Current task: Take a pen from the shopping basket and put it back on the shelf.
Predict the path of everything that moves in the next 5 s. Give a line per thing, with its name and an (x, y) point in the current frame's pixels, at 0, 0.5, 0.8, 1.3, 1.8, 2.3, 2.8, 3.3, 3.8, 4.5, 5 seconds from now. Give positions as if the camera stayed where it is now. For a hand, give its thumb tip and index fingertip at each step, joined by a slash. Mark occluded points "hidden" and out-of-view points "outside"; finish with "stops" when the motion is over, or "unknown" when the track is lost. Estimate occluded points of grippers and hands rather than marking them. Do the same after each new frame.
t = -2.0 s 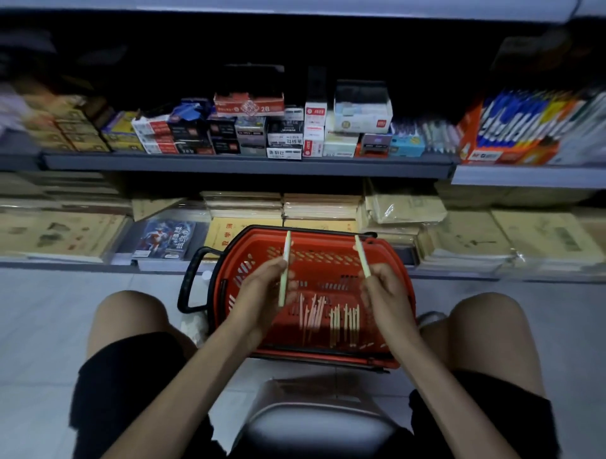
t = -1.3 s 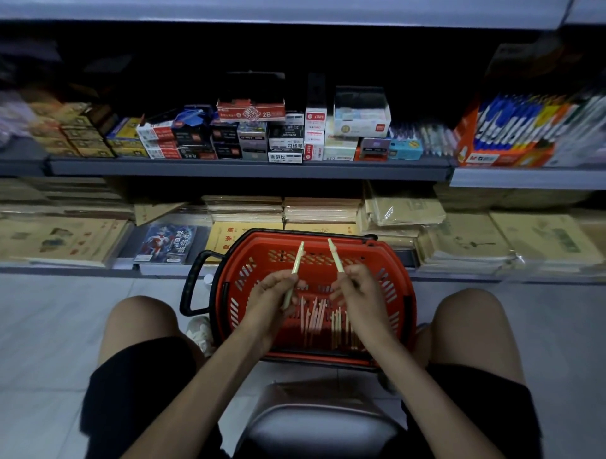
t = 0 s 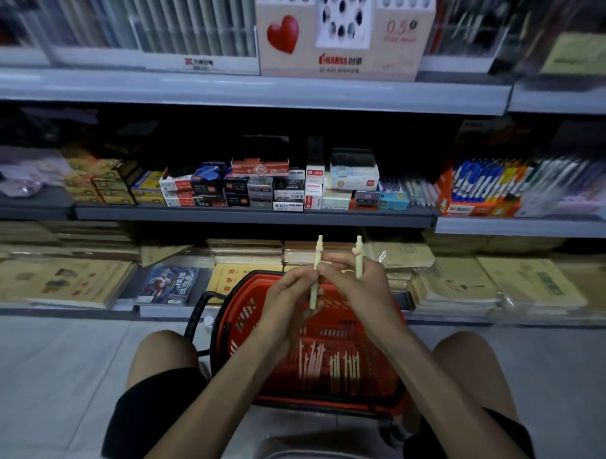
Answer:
pale yellow pen: (316, 272) (317, 118) (305, 2) outside outside stops
pale yellow pen: (359, 265) (373, 90) outside outside outside outside outside (344, 20) outside outside outside
left hand: (317, 276)/(322, 275) (315, 125)/(317, 121) (304, 11)/(305, 11) outside outside outside outside (317, 29)/(317, 40) (330, 12)/(332, 13) outside outside
right hand: (323, 266)/(323, 257) (319, 111)/(324, 104) outside outside outside outside outside (338, 11)/(331, 8) outside outside outside

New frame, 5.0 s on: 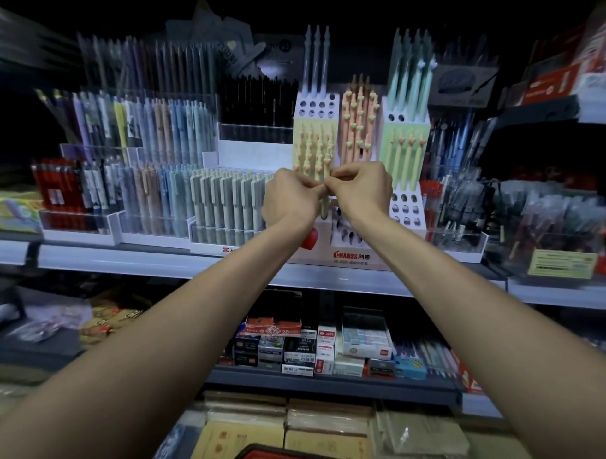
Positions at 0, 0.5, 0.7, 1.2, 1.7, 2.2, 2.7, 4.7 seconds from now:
left hand: (321, 183)/(324, 193) (324, 191)/(322, 201) (319, 193)/(317, 200) (310, 219)/(320, 222) (347, 324)/(335, 293) outside/(320, 401) outside outside
right hand: (329, 179)/(328, 176) (327, 190)/(328, 187) (332, 193)/(329, 192) (359, 224)/(360, 216) (389, 354)/(404, 299) outside/(384, 423) outside outside

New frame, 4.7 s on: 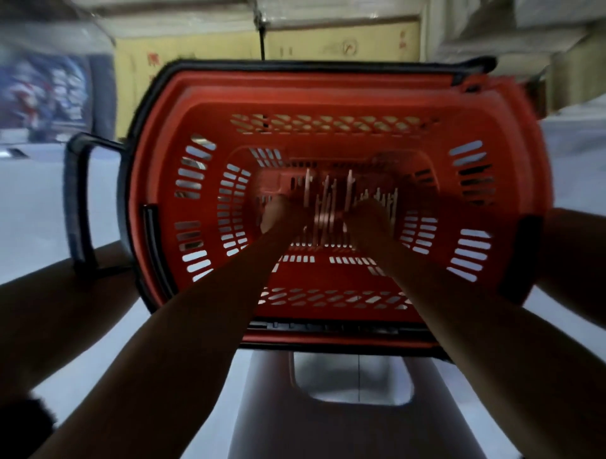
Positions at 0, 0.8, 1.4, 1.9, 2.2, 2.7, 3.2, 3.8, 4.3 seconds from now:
pink pen: (348, 194) (437, 245) (507, 304) (459, 301) (475, 300) (453, 326) hidden hidden hidden
left hand: (312, 203)/(294, 202) (283, 289)/(293, 263) (198, 319)/(240, 338) (262, 317)/(302, 315) (245, 314)/(301, 352) (272, 401)/(332, 354) unknown
right hand: (349, 209)/(352, 214) (401, 293)/(430, 275) (523, 330)/(523, 360) (441, 326)/(468, 352) (487, 297)/(419, 321) (428, 348)/(437, 342) unknown

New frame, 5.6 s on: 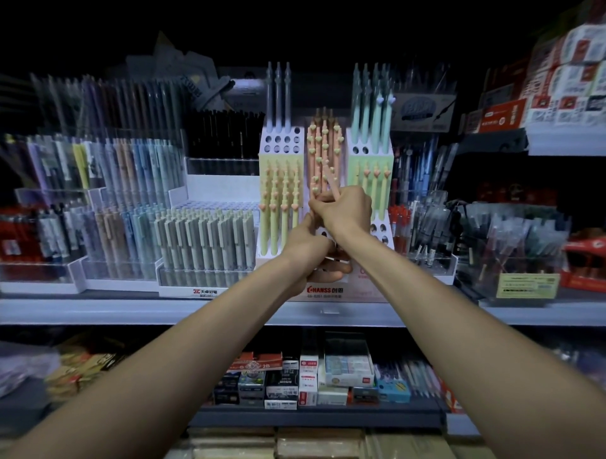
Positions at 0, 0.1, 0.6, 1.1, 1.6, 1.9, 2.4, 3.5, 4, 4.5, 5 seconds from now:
pink pen: (332, 185) (331, 185) (326, 179) (350, 214) (354, 235) (352, 234) (348, 208) (336, 204) stops
left hand: (333, 245)/(322, 208) (336, 245)/(322, 207) (334, 250)/(323, 217) (331, 262)/(328, 247) (353, 259)/(353, 251) (356, 249)/(353, 253) (346, 215)/(349, 219) (328, 226)/(338, 236) (324, 246)/(332, 249) (346, 299)/(327, 278) (318, 407)/(298, 330)
right hand: (313, 199)/(318, 203) (312, 200)/(318, 204) (313, 201)/(320, 202) (347, 225)/(349, 230) (346, 239)/(352, 235) (341, 238)/(354, 235) (344, 200)/(350, 198) (341, 214)/(341, 218) (365, 230)/(356, 228) (364, 303)/(365, 272) (342, 419)/(376, 322)

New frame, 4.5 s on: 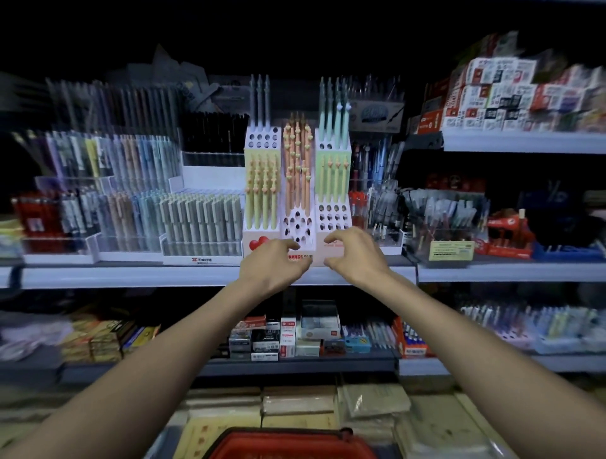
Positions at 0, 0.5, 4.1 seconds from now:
left hand: (310, 255)/(298, 243) (289, 329)/(276, 279) outside
right hand: (325, 260)/(327, 238) (306, 336)/(334, 275) outside

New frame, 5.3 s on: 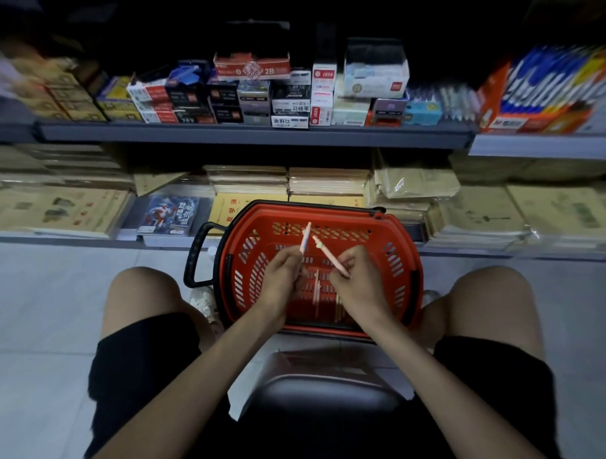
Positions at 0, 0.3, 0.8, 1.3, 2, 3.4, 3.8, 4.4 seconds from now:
pink pen: (303, 246) (313, 245) (298, 243) (301, 251) (312, 219) outside outside outside
pink pen: (332, 258) (338, 251) (353, 246) (356, 260) (398, 236) hidden hidden outside
left hand: (298, 256)/(307, 257) (311, 260)/(312, 255) (291, 252)/(306, 257) (305, 261)/(305, 259) (321, 238)/(314, 233) outside outside outside
right hand: (336, 273)/(340, 266) (344, 263)/(346, 262) (362, 254)/(344, 259) (355, 264)/(354, 265) (371, 251)/(365, 255) outside outside outside

